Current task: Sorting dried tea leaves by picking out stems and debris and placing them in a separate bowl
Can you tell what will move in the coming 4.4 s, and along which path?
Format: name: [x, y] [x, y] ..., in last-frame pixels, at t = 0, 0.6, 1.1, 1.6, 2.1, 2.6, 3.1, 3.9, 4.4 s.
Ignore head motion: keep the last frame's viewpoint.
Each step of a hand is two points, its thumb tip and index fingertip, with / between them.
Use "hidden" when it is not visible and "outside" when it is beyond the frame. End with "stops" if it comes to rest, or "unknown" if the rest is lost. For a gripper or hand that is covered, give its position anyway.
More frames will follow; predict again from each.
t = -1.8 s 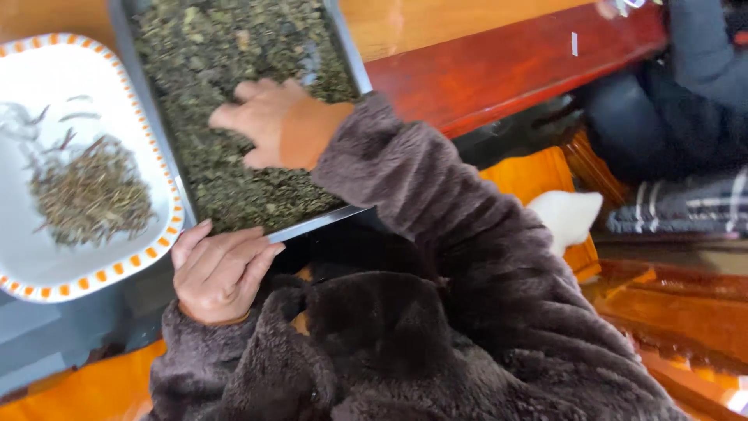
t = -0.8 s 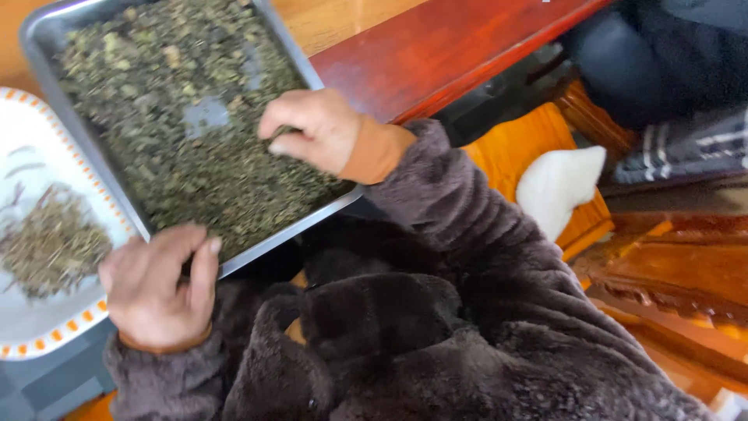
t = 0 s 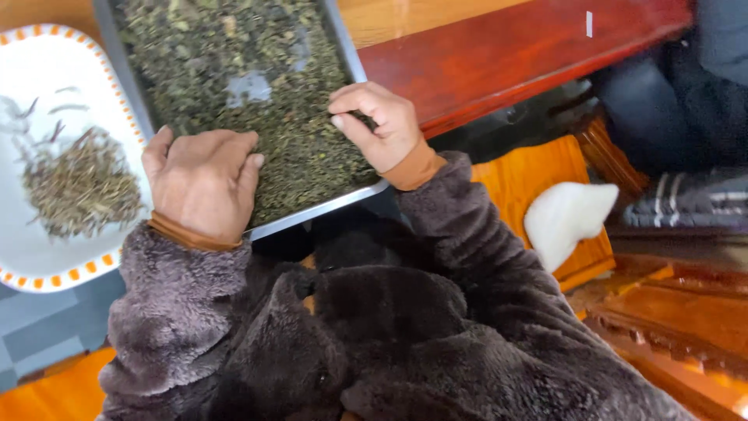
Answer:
dried green tea leaves: [245, 105] [250, 98] [249, 95] [244, 89] [238, 93] [250, 99] [253, 105] [252, 101] [242, 98]
left hand: [259, 155]/[256, 137] [268, 160]/[261, 143] [239, 170]/[241, 155] [253, 190]/[252, 175] [252, 189]/[211, 148] [252, 189]/[210, 150] [250, 189]/[209, 152] [255, 189]/[229, 156] [280, 175]/[268, 161]
right hand: [335, 115]/[332, 112] [336, 125]/[331, 123] [331, 125]/[330, 122] [271, 161]/[259, 146] [267, 175]/[227, 121] [280, 145]/[272, 133] [312, 137]/[298, 122] [301, 168]/[315, 165] [278, 166]/[285, 164]

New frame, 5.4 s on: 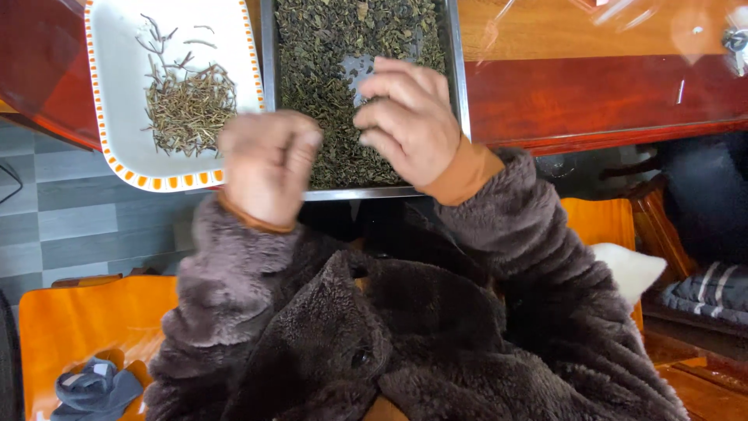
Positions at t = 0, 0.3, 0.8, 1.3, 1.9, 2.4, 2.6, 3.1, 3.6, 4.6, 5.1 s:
dried green tea leaves: [356, 76] [362, 71] [359, 83] [363, 89] stops
left hand: [317, 124]/[321, 139] [197, 112]/[188, 101] [248, 112]/[248, 121] [305, 174]/[300, 159] [299, 140]/[301, 140] [250, 122]/[247, 118] [289, 150]/[283, 127] [323, 142]/[320, 125] [329, 151]/[326, 134] [360, 152]/[348, 115] [303, 101]/[296, 109]
right hand: [357, 130]/[364, 125] [315, 145]/[296, 120] [371, 104]/[374, 102] [395, 135]/[391, 116] [401, 137]/[399, 120] [403, 136]/[402, 116] [405, 139]/[403, 117] [404, 146]/[412, 150] [399, 131]/[403, 139] [385, 122]/[383, 126] [407, 115]/[408, 106]

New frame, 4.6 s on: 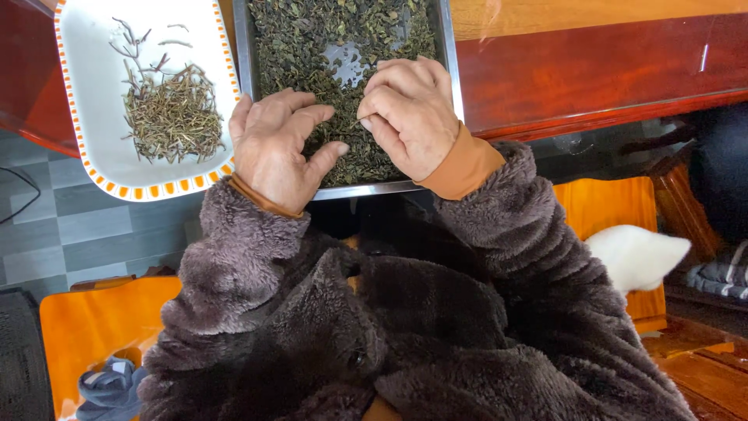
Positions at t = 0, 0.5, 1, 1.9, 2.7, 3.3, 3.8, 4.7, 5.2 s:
left hand: [345, 148]/[330, 110] [279, 99]/[273, 108] [237, 115]/[224, 101] [325, 158]/[289, 108] [353, 158]/[342, 123] [320, 130]/[316, 115] [352, 133]/[347, 119] [396, 108]/[393, 104] [183, 94]/[145, 38]
right hand: [367, 116]/[366, 120] [394, 105]/[393, 96] [396, 130]/[393, 117] [296, 75]/[345, 91] [427, 98]/[428, 106] [427, 120]/[423, 135] [425, 131]/[428, 135] [429, 114]/[427, 123] [420, 118]/[421, 123]

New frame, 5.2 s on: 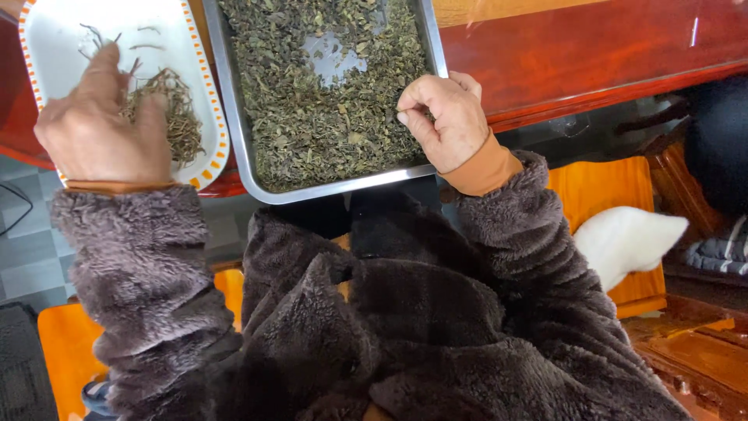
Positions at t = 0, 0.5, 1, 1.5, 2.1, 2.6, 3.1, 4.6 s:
thin brown tea stem: [395, 110] [356, 135] [321, 125] hidden hidden hidden hidden hidden
left hand: [158, 100]/[112, 44] [361, 150]/[347, 136] [322, 123]/[303, 133] [166, 87]/[158, 109] [299, 149]/[293, 134] [302, 138]/[286, 135] [275, 131]/[274, 134] [293, 139]/[294, 137]
right hand: [404, 112]/[406, 117] [367, 123]/[365, 127] [323, 127]/[327, 122] [332, 131]/[340, 138] [331, 128]/[329, 137] [403, 95]/[404, 100] [374, 80]/[365, 84] [402, 111]/[410, 126]

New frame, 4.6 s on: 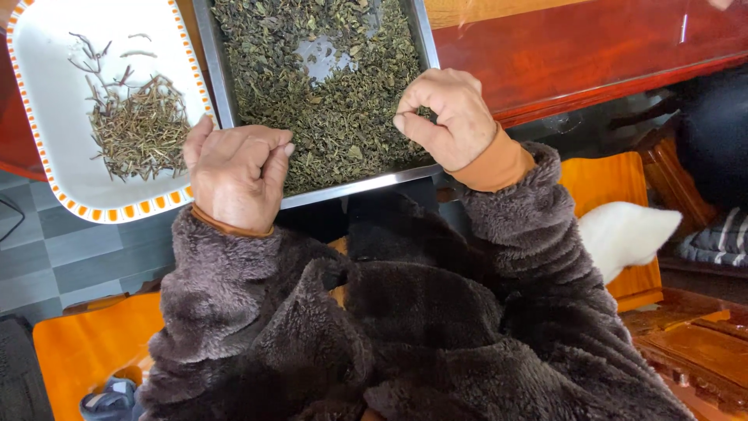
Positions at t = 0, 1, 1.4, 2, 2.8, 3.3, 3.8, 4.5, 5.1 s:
thin brown tea stem: hidden hidden hidden [335, 138] [319, 130] [312, 129] [334, 140] hidden hidden
left hand: [288, 144]/[288, 142] [286, 145]/[280, 144] [285, 145]/[280, 143] [339, 144]/[326, 136] [313, 131]/[309, 136] [311, 133]/[306, 131] [330, 142]/[323, 146] [88, 128]/[63, 113] [92, 196]/[46, 151]
right hand: [396, 113]/[405, 128] [372, 125]/[374, 132] [355, 154]/[362, 159] [345, 126]/[347, 136] [340, 132]/[340, 125] [345, 129]/[345, 126] [342, 134]/[339, 137] [422, 109]/[445, 60] [422, 116]/[436, 69]

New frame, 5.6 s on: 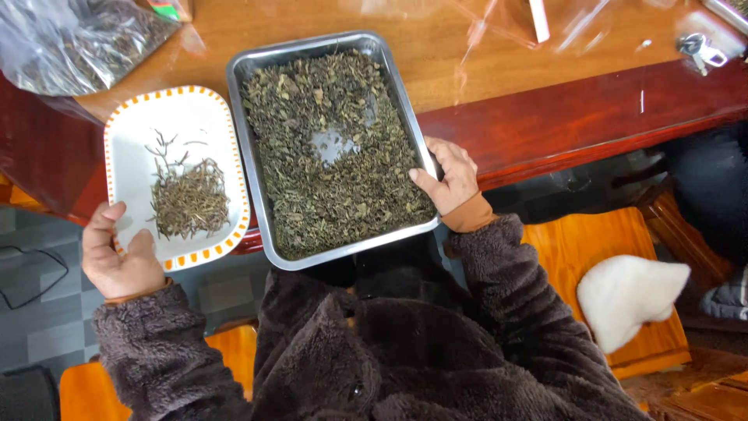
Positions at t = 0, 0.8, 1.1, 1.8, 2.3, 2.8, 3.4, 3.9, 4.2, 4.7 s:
dried green tea leaves: [337, 152] [337, 152] [337, 152] [334, 157] [333, 157] [324, 156] [330, 159] [324, 163] stops
left hand: [141, 233]/[121, 211] [141, 216]/[117, 200] [128, 208]/[88, 185] [143, 213]/[123, 198] [146, 217]/[121, 199] [280, 259]/[294, 256] [314, 264]/[313, 259] [308, 263]/[311, 263] stops
right hand: [412, 173]/[421, 142] [413, 171]/[422, 142] [408, 107]/[402, 86] [358, 109]/[347, 93] [344, 102]/[333, 100] [330, 150]/[326, 135] [366, 117]/[364, 116] [373, 130]/[375, 145] [395, 185]/[393, 190] [393, 184]/[393, 192]

